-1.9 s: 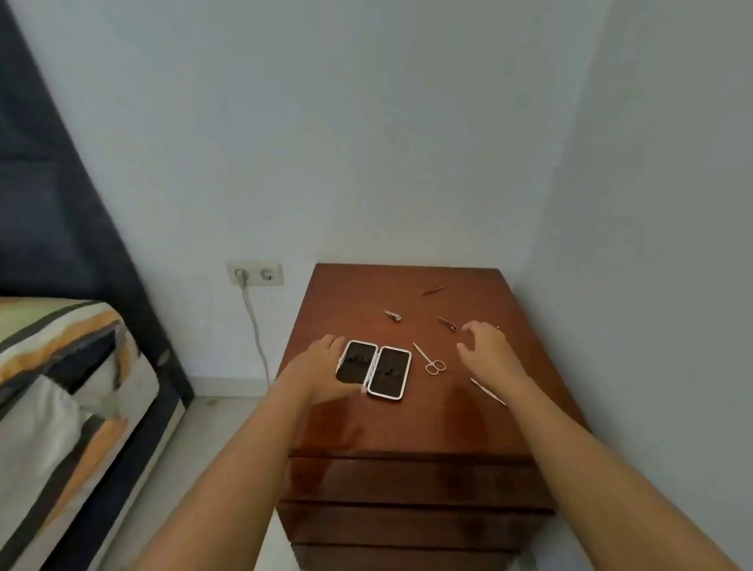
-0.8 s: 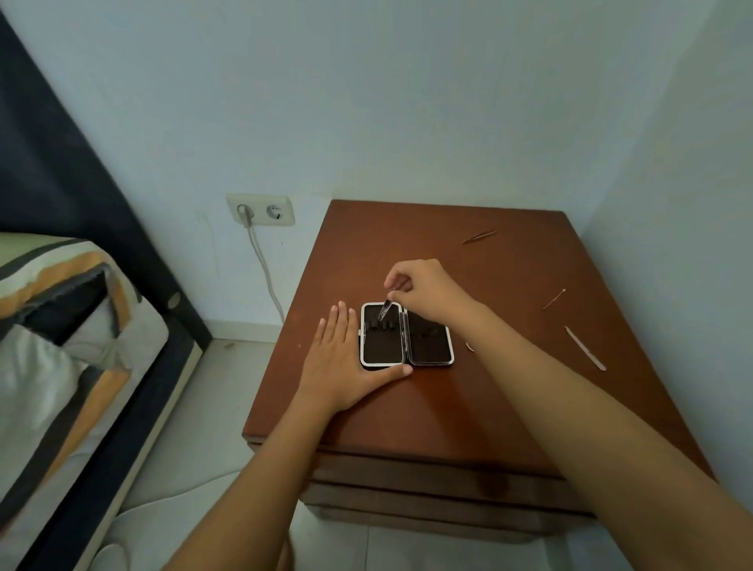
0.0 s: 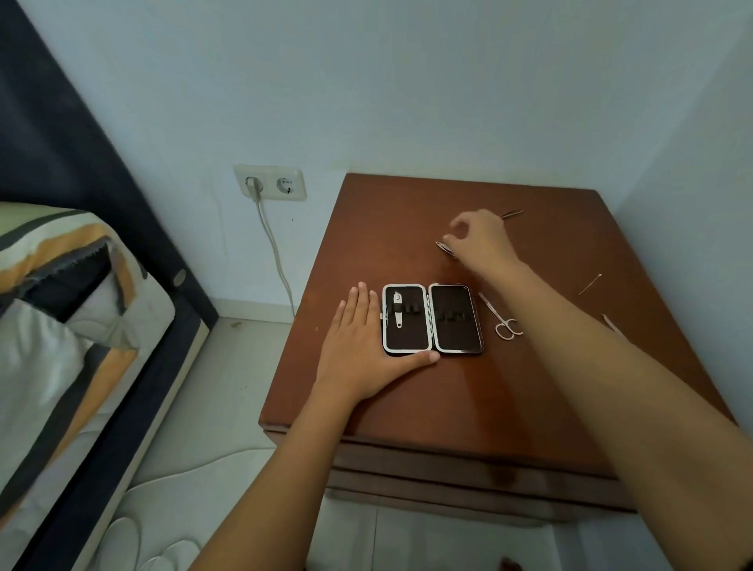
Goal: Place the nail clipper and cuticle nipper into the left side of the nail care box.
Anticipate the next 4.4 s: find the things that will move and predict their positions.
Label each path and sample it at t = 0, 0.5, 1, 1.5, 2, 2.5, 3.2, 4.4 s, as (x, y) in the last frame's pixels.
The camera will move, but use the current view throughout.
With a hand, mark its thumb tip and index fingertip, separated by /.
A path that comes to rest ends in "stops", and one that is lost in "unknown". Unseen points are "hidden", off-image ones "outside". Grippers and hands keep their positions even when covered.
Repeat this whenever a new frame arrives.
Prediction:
silver slanted nail clipper: (445, 248) (411, 270) (412, 283) (415, 294) (418, 309) stops
small silver scissors: (501, 320) (501, 320) (501, 320) (501, 320) (506, 315) (510, 311) (471, 320) (429, 344)
left hand: (436, 353)/(372, 281) (437, 351)/(376, 281) (436, 351)/(376, 280) (436, 351)/(375, 280) (424, 352)/(388, 284) (433, 346)/(385, 283) (425, 356)/(386, 300) (412, 350)/(387, 302)
right hand: (446, 237)/(449, 231) (424, 267)/(418, 259) (424, 274)/(417, 280) (402, 275)/(413, 283) (451, 292)/(442, 292) (511, 319)/(517, 324) (481, 332)/(487, 351) (446, 345)/(453, 362)

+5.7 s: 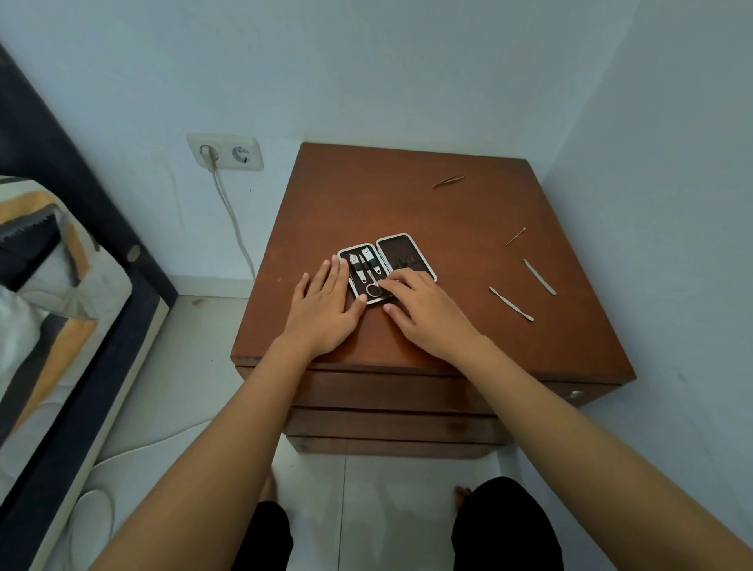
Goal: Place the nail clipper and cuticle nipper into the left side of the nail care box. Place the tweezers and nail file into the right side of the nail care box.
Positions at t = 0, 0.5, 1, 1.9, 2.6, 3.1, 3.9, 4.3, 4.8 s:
metal tweezers: (448, 181) (448, 181) (433, 186) (428, 225) (403, 252) (403, 260) stops
flat metal nail file: (540, 277) (540, 277) (540, 277) (540, 277) (540, 277) (540, 277) (538, 276) (528, 276) (414, 281)
right hand: (386, 302)/(381, 279) (425, 220)/(426, 204) (425, 202)/(435, 196) (444, 232)/(433, 220) (399, 249)/(391, 228) (411, 270)/(396, 252) (544, 286)/(553, 291) (547, 281)/(547, 286) (427, 288)/(421, 289)

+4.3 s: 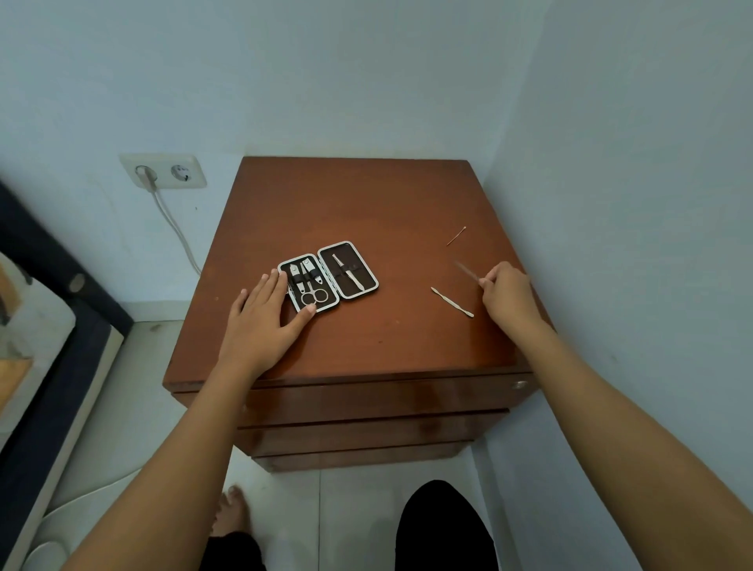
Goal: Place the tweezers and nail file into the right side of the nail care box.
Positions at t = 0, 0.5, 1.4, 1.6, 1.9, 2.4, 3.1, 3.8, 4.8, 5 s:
flat metal nail file: (469, 273) (354, 288) (345, 284) (338, 276) stops
metal cuticle pusher: (452, 301) (452, 301) (452, 301) (452, 301) (452, 301) (449, 303) (367, 289) (366, 279) (361, 276) (354, 266)
right hand: (486, 277)/(488, 281) (368, 294)/(361, 296) (348, 291)/(348, 287) (342, 290)/(345, 283) (397, 287)/(395, 275) (463, 312)/(464, 318) (394, 289)/(382, 294) (391, 288)/(383, 292) (368, 289)/(370, 277) (361, 287)/(364, 264)

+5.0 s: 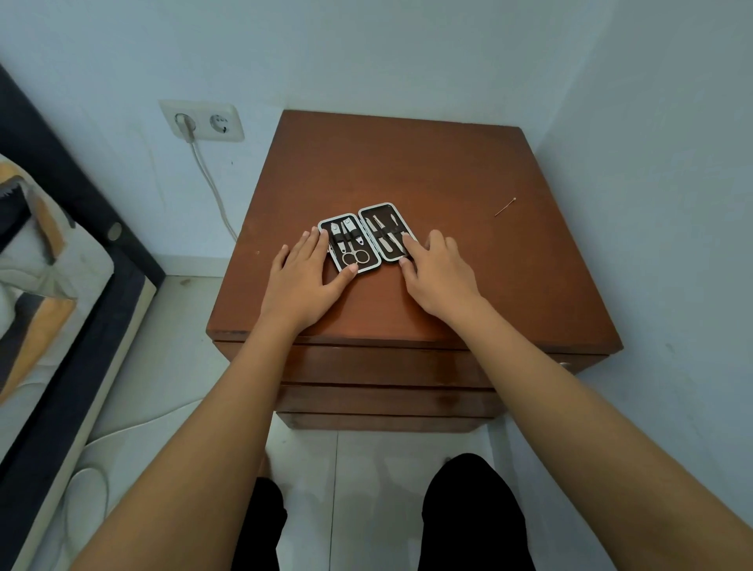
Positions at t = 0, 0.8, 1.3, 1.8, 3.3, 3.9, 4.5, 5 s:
checkered nail care case: (367, 238) (369, 237) (370, 237) (369, 236) (366, 238) (368, 238) (369, 238) (380, 247)
thin metal ear pick: (505, 206) (492, 207) (458, 246) (441, 243) (397, 238) stops
left hand: (352, 263)/(323, 225) (352, 262)/(323, 225) (353, 262)/(323, 224) (352, 263)/(323, 224) (352, 262)/(322, 225) (352, 263)/(323, 225) (356, 263)/(326, 222) (370, 283)/(337, 230)
right hand: (405, 252)/(408, 229) (468, 233)/(485, 213) (459, 256)/(470, 255) (455, 245)/(457, 252) (408, 249)/(396, 232) (417, 259)/(408, 245) (427, 239)/(420, 236) (438, 237)/(439, 231)

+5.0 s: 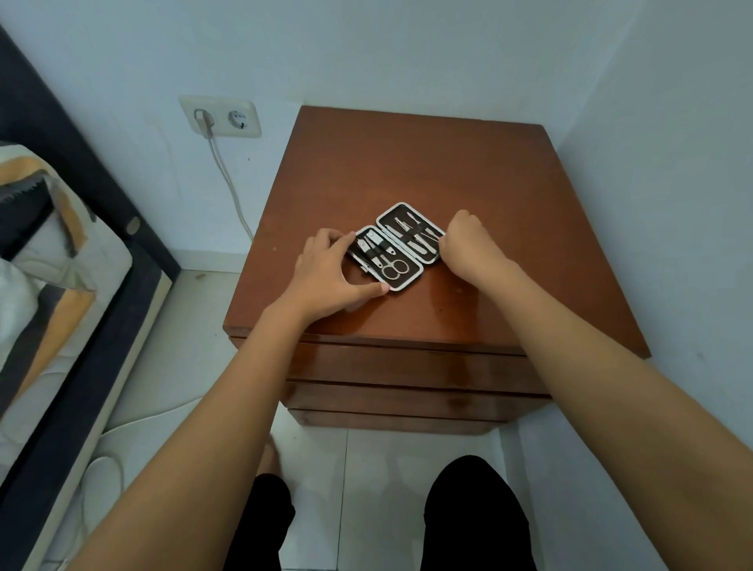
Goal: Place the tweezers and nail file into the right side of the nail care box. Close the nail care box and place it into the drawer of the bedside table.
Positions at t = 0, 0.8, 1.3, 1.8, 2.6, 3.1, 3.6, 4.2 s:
checkered nail care case: (398, 246) (416, 254) (420, 255) (420, 255) (420, 255) (420, 255) (404, 255) (423, 400)
wooden drawer: (424, 367) (424, 367) (424, 367) (421, 381) (439, 570) (435, 550) stops
left hand: (388, 283)/(354, 228) (396, 252)/(379, 233) (282, 284)/(264, 264) (242, 332)/(240, 327) (192, 546)/(162, 510) (327, 326)/(299, 284) (357, 301)/(330, 256) (357, 301)/(331, 258)
right hand: (457, 237)/(457, 231) (440, 260)/(440, 260) (618, 336)/(616, 325) (633, 372)/(628, 361) outside/(701, 560) (520, 344)/(523, 301) (401, 271)/(407, 228) (417, 428)/(408, 365)

